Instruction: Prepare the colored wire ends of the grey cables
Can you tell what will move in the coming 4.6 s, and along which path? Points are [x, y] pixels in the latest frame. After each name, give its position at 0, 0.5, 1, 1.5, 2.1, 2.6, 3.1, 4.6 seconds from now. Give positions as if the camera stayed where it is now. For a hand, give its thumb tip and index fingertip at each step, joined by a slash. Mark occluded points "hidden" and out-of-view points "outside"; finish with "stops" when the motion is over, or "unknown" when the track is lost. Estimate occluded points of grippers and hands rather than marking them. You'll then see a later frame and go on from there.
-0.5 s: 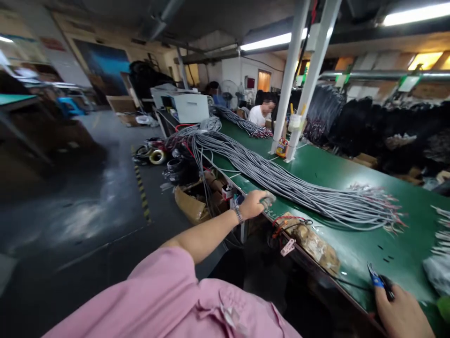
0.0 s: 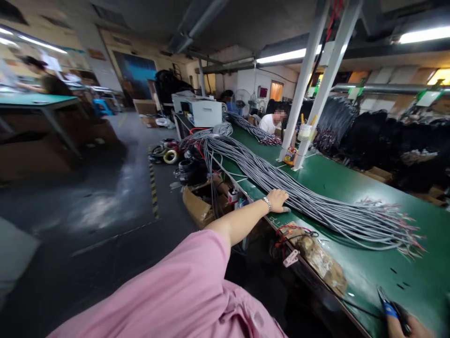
blue-handled wire cutters: hidden [389, 304] [382, 303] [385, 304] [389, 303] [385, 307] [381, 311] [384, 308]
bunch of grey cables: hidden hidden [298, 211] [320, 155] [326, 239] [249, 262] [209, 258] [230, 251]
left hand: [290, 211]/[286, 198] [289, 216]/[281, 209] [293, 215]/[294, 212] [326, 159]/[320, 159] [320, 244]/[314, 238] [245, 285]/[242, 272] [209, 271]/[212, 273] [243, 264]/[250, 274]

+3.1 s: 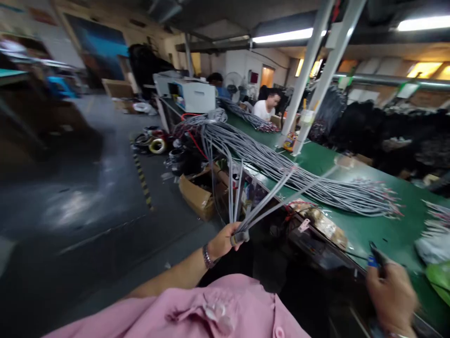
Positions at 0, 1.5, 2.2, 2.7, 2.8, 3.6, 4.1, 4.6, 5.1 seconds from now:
bunch of grey cables: [243, 227] [260, 221] [282, 236] [252, 214] [251, 214] [259, 216] [256, 216] [260, 220] [274, 233]
left hand: [247, 236]/[246, 240] [274, 230]/[278, 238] [289, 247]/[285, 247] [257, 218]/[252, 226] [256, 219]/[250, 227] [262, 228]/[257, 233] [258, 220]/[253, 230] [261, 226]/[255, 238] [284, 244]/[279, 250]
right hand: [361, 268]/[360, 258] [273, 268]/[272, 262] [296, 236]/[294, 239] [276, 231]/[275, 223] [272, 222]/[273, 213] [276, 214]/[279, 211] [275, 217]/[277, 216] [275, 221]/[274, 215] [300, 239]/[300, 250]

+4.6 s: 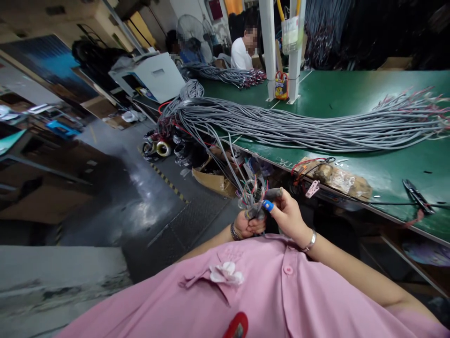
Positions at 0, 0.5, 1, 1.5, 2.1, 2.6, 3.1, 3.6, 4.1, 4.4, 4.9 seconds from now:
bunch of grey cables: [253, 203] [273, 211] [287, 195] [293, 190] [293, 194] [287, 204] [275, 219] [274, 215] [277, 210] [277, 210] [266, 204]
left hand: [258, 207]/[256, 219] [282, 224]/[281, 227] [297, 202]/[300, 201] [305, 198]/[305, 198] [307, 201]/[304, 202] [300, 212]/[300, 213] [288, 228]/[289, 231] [288, 225]/[286, 223] [292, 214]/[286, 215] [291, 212]/[285, 212] [282, 202]/[277, 204]
right hand: [266, 203]/[265, 195] [303, 209]/[306, 219] [324, 190]/[318, 201] [320, 182]/[312, 191] [322, 179]/[312, 189] [328, 185]/[313, 195] [317, 196]/[312, 202] [307, 207]/[302, 215] [293, 209]/[296, 213] [293, 205]/[296, 214] [295, 223]/[299, 227]

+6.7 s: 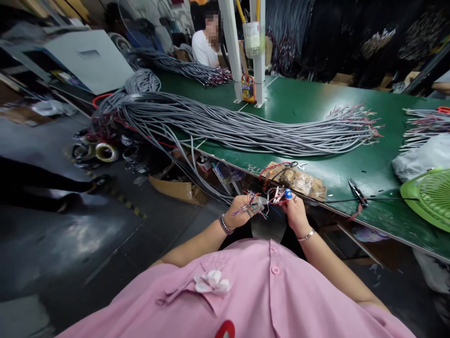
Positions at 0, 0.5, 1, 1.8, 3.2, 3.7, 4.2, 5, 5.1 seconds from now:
bunch of grey cables: [255, 204] [262, 206] [259, 213] [243, 226] [260, 208] [263, 212] [243, 229] [226, 215] [229, 216]
left hand: [263, 208]/[265, 207] [270, 211]/[269, 213] [267, 221]/[264, 221] [252, 231]/[250, 231] [263, 207]/[265, 207] unknown
right hand: [285, 190]/[281, 201] [282, 188]/[281, 197] [293, 188]/[282, 200] [275, 213]/[276, 224] [284, 191]/[280, 199] [281, 188]/[277, 196] [288, 194]/[280, 201] [273, 213]/[272, 216] [275, 213]/[274, 217]

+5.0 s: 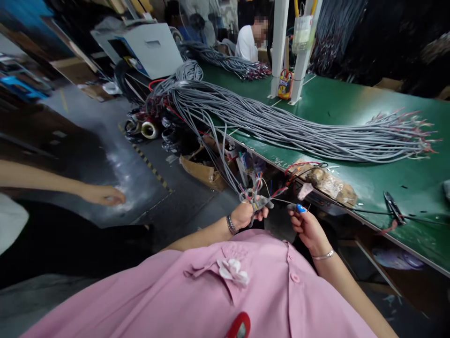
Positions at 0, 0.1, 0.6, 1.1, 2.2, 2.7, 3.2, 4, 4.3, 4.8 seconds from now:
bunch of grey cables: [252, 199] [256, 201] [271, 211] [267, 207] [255, 202] [248, 196] [252, 206] [267, 198] [279, 190] [288, 192]
left hand: [267, 201]/[271, 207] [271, 203]/[277, 207] [281, 231]/[290, 215] [277, 215]/[282, 200] [262, 207]/[261, 204] [255, 196]/[252, 199] [260, 211]/[258, 212] [276, 205]/[276, 204] [287, 193]/[285, 197] [297, 196]/[291, 199]
right hand: [298, 208]/[295, 211] [300, 209]/[297, 212] [286, 225]/[283, 216] [283, 212]/[286, 211] [271, 202]/[272, 199] [278, 208]/[276, 205] [270, 208]/[269, 202] [307, 199]/[303, 204] [307, 192]/[301, 199] [313, 184]/[306, 191]

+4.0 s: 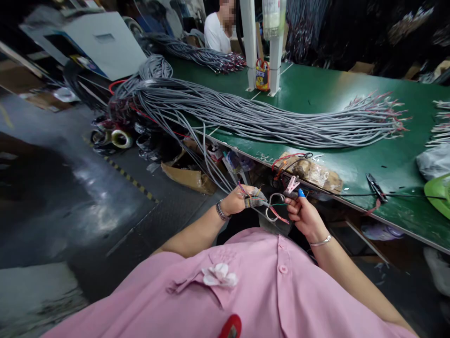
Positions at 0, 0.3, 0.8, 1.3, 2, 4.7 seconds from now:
bunch of grey cables: [255, 198] [266, 188] [276, 188] [278, 189] [268, 202] [276, 196]
left hand: [263, 205]/[264, 203] [273, 190]/[273, 194] [284, 192]/[279, 195] [286, 193]/[282, 196] [277, 207]/[274, 209] [285, 199]/[283, 203]
right hand: [295, 192]/[292, 198] [294, 186]/[289, 194] [299, 177]/[293, 184] [297, 177]/[293, 185] [306, 185]/[299, 194] unknown

